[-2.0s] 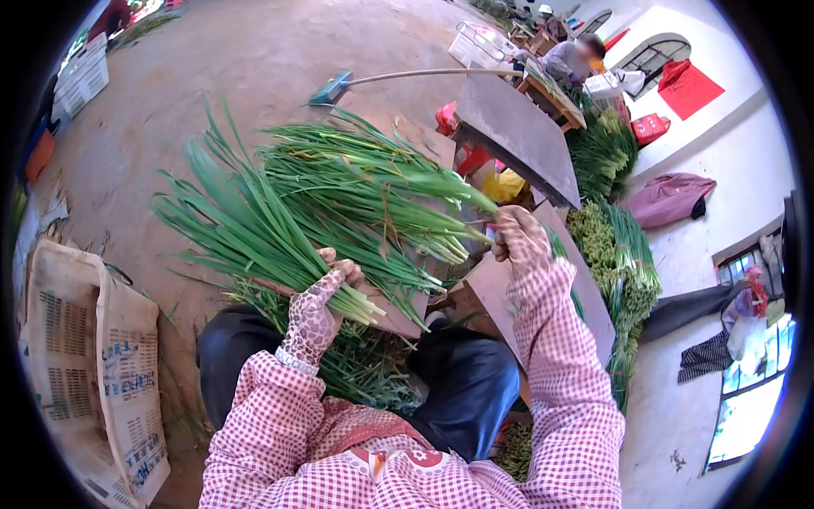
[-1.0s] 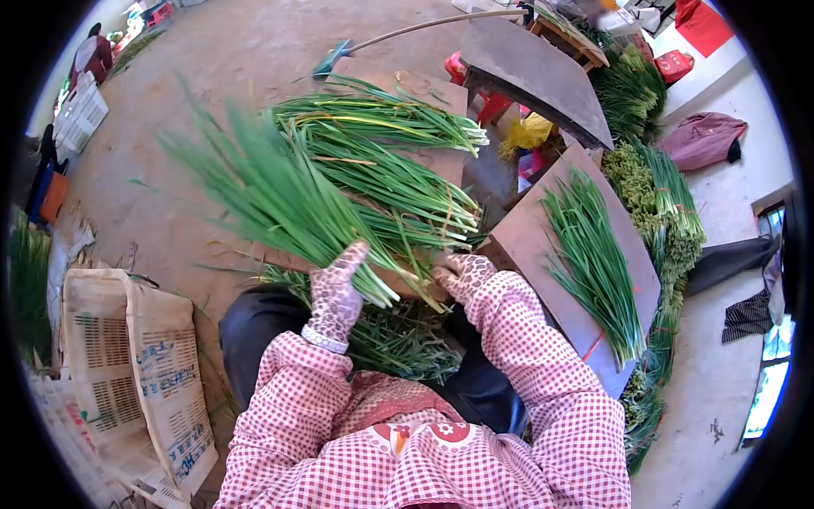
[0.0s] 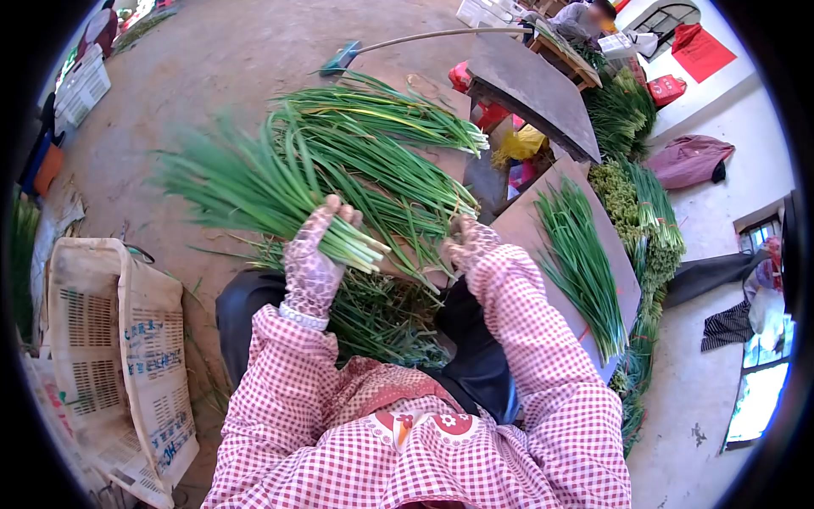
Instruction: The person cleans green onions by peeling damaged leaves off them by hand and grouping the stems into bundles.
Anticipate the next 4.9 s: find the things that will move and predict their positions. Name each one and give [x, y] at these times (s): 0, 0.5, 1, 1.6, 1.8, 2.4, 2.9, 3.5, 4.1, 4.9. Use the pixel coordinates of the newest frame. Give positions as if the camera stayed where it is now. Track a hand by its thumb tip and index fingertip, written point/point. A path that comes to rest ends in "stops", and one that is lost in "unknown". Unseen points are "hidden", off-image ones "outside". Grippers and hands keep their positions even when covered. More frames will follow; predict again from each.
large bunch of green onions: [265, 197] [277, 216] [341, 209] [328, 203] [306, 203] [316, 216] [291, 208] [333, 200] [300, 204] [299, 211]
loose pile of green onions: [379, 155] [379, 155] [379, 155] [379, 155] [379, 155] [379, 155] [379, 155] [379, 155] [387, 139] [385, 140]
left hand: [326, 209]/[333, 200] [299, 228]/[300, 210] [391, 252]/[394, 250] [381, 240]/[386, 239] [358, 229]/[364, 227] [369, 243]/[378, 243] [339, 232]/[328, 207] [394, 234]/[392, 229] [357, 246]/[354, 236] [342, 235]/[343, 222]
right hand: [445, 242]/[454, 234] [437, 280]/[447, 263] [429, 293]/[424, 284] [414, 238]/[408, 238] [418, 240]/[410, 244] [403, 272]/[412, 269] [421, 279]/[441, 255] [441, 268]/[446, 255] [436, 211]/[442, 199] [401, 271]/[403, 259]

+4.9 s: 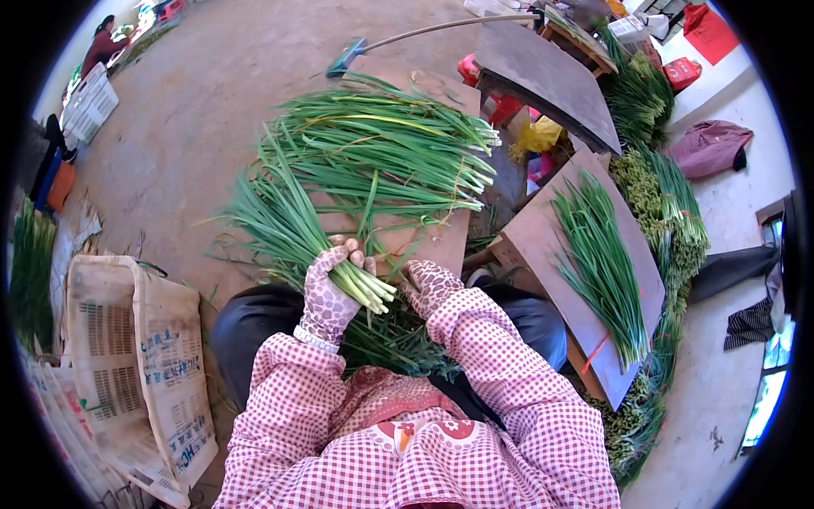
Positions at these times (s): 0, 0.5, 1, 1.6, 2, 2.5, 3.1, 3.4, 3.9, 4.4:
large bunch of green onions: [293, 229] [310, 207] [292, 206] [275, 205] [334, 221] [299, 200] [289, 208] [262, 216] [266, 224] [303, 225]
green onion stalk: hidden hidden [441, 166] [540, 71] [398, 239] hidden hidden hidden hidden hidden
green onion stalk: hidden hidden hidden hidden hidden hidden [417, 201] [496, 166] outside [414, 207]
left hand: [338, 251]/[340, 237] [364, 246]/[361, 234] [363, 247]/[356, 228] [357, 253]/[350, 233] [390, 269]/[397, 260] [376, 257]/[368, 237] [370, 248]/[361, 232] [347, 241]/[342, 224] [329, 257]/[325, 230] [353, 270]/[355, 253]
right hand: [408, 281]/[411, 268] [476, 239]/[476, 230] [498, 218]/[505, 212] [565, 156]/[546, 163] [410, 307]/[404, 300] [478, 210]/[479, 196] [501, 228]/[507, 227] [602, 185]/[608, 193] [588, 83]/[584, 104] [437, 287]/[434, 285]

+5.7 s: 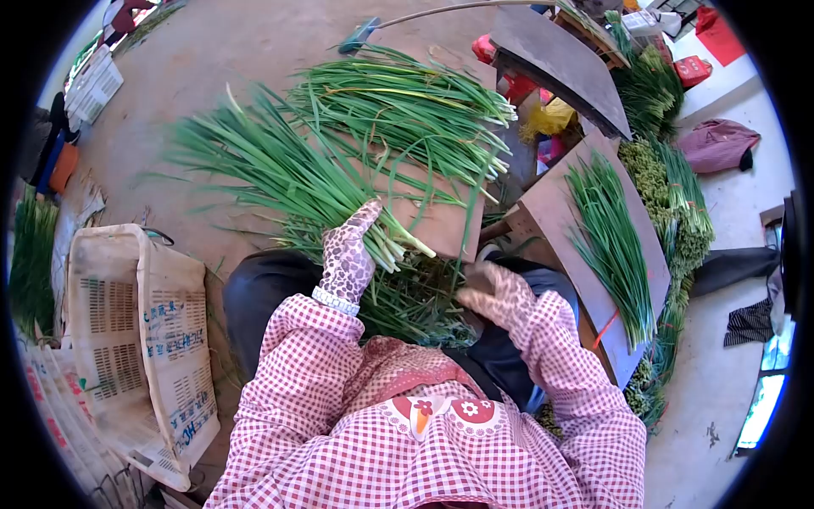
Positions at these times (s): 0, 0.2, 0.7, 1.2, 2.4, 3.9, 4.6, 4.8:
large bunch of green onions: [303, 185] [312, 177] [279, 181] [323, 173] [319, 174] [355, 177] [240, 164] [242, 161]
left hand: [369, 209]/[377, 205] [383, 210]/[389, 204] [342, 196]/[351, 191] [387, 214]/[395, 210] [374, 203]/[385, 203] [400, 228]/[415, 215] [330, 204]/[327, 183] [357, 236]/[354, 205]
right hand: [462, 295]/[474, 270] [405, 250]/[410, 237] [469, 353]/[475, 342] [405, 238]/[410, 233] [440, 321]/[442, 319] [413, 257]/[422, 245] [442, 331]/[454, 321] [452, 331]/[460, 310]

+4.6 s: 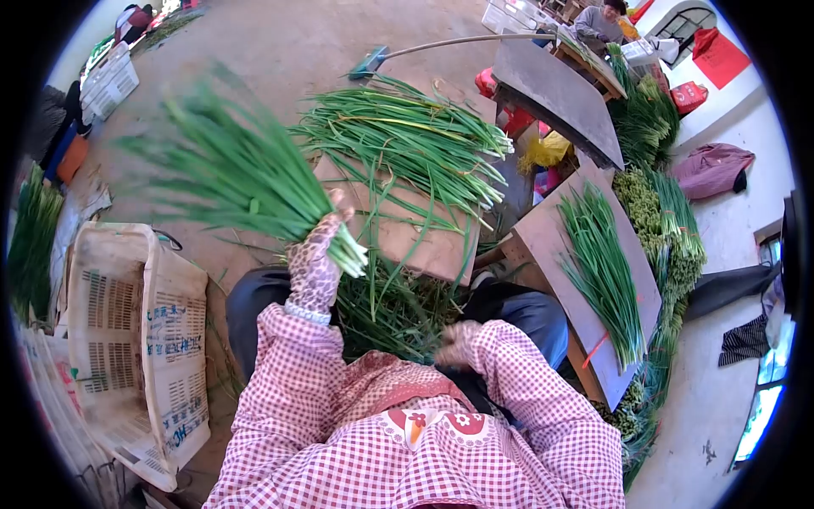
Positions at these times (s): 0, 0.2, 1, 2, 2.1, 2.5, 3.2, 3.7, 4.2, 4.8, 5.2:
large bunch of green onions: [261, 178] [261, 175] [398, 135] [502, 293] [498, 314] [493, 312] [499, 318] [568, 356] [647, 203] [600, 270] [593, 261]
left hand: [340, 222]/[339, 203] [365, 252]/[363, 224] [462, 233]/[453, 199] [492, 309]/[497, 293] [440, 304]/[446, 284] [471, 360]/[477, 342] [501, 385]/[502, 375] [437, 363]/[439, 346] [470, 369]/[472, 356] [477, 357]/[478, 346] [446, 283]/[446, 257]
right hand: [437, 348]/[448, 339] [446, 345]/[454, 327] [460, 188]/[482, 157] [542, 412]/[571, 372] [541, 423]/[566, 382] [539, 406]/[546, 382] [537, 417]/[559, 385] [631, 408]/[654, 364] [673, 323]/[692, 293] [637, 346]/[655, 319] [628, 336]/[652, 308]

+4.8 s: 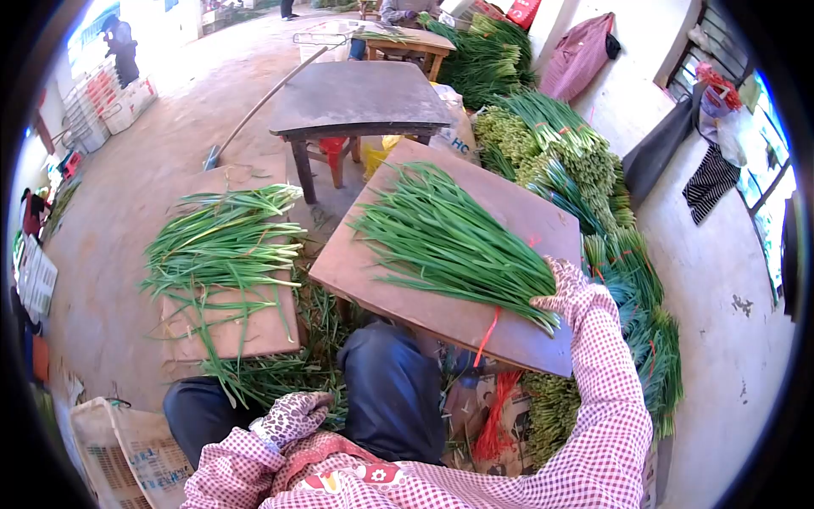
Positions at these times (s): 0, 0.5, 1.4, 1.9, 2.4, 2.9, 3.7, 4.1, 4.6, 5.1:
large bunch of green onions: [464, 242] [448, 238] [435, 242] stops
small bunch of green onions: hidden hidden [209, 272] [208, 353] [198, 379] [118, 409] [176, 382] [195, 367] [152, 371] [173, 338]
left hand: [325, 411]/[329, 399] [267, 358]/[257, 336] [238, 346]/[231, 328] [234, 373]/[244, 369] [228, 386]/[230, 379] [142, 385]/[144, 389] [204, 383]/[203, 387] [217, 374]/[231, 369] [165, 370]/[166, 363] [184, 328]/[188, 319]
right hand: [539, 304]/[552, 256] [517, 300]/[537, 247] [249, 282]/[251, 271] [262, 406]/[263, 390] [253, 392]/[262, 388] [260, 362]/[267, 366] [287, 396]/[306, 382] [257, 396]/[264, 389] [252, 382]/[253, 370] [268, 281]/[271, 272]

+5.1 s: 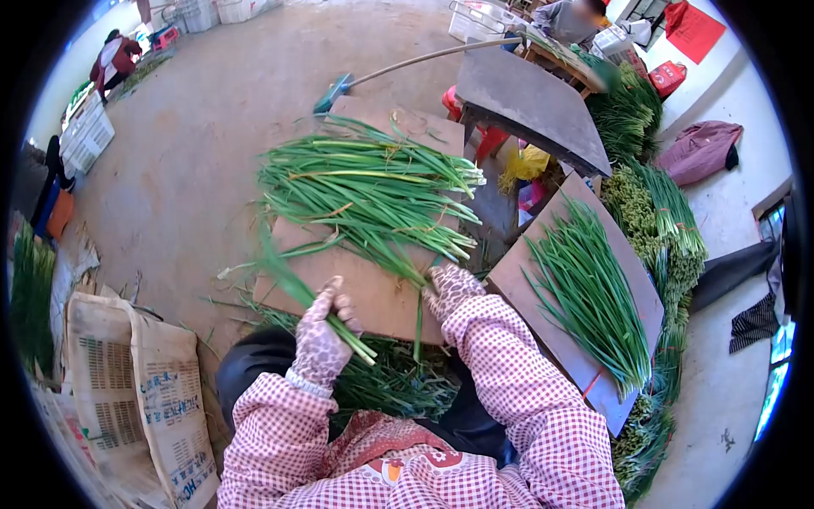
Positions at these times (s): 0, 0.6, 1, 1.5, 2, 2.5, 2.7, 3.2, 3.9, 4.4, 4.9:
small bunch of green onions: [303, 293] [272, 279] [303, 291] [290, 280] [278, 273] [248, 286] [245, 278] [307, 282] [289, 278] [296, 280] [309, 283]
green onion stalk: [382, 252] [412, 225] [418, 243] hidden hidden hidden hidden hidden hidden hidden hidden
green onion stalk: hidden hidden hidden hidden [403, 231] [481, 227] [532, 37] [339, 264] hidden hidden hidden
green onion stalk: hidden hidden hidden hidden hidden hidden hidden hidden [393, 235] [398, 239] [345, 303]
left hand: [328, 288]/[335, 277] [315, 278]/[323, 270] [354, 310]/[367, 301] [327, 289]/[332, 278] [304, 274]/[316, 255] [287, 273]/[294, 263] [297, 274]/[305, 269] [356, 313]/[368, 306] [317, 278]/[319, 264] [343, 291]/[348, 287] [347, 306]/[352, 317]
right hand: [428, 260]/[431, 250] [493, 227]/[492, 235] [510, 265]/[498, 267] [427, 327]/[421, 330] [443, 255]/[453, 239] [544, 155]/[555, 150] [618, 53]/[616, 57] [384, 353]/[383, 339] [442, 256]/[451, 244] [446, 268]/[448, 256] [401, 353]/[400, 320]

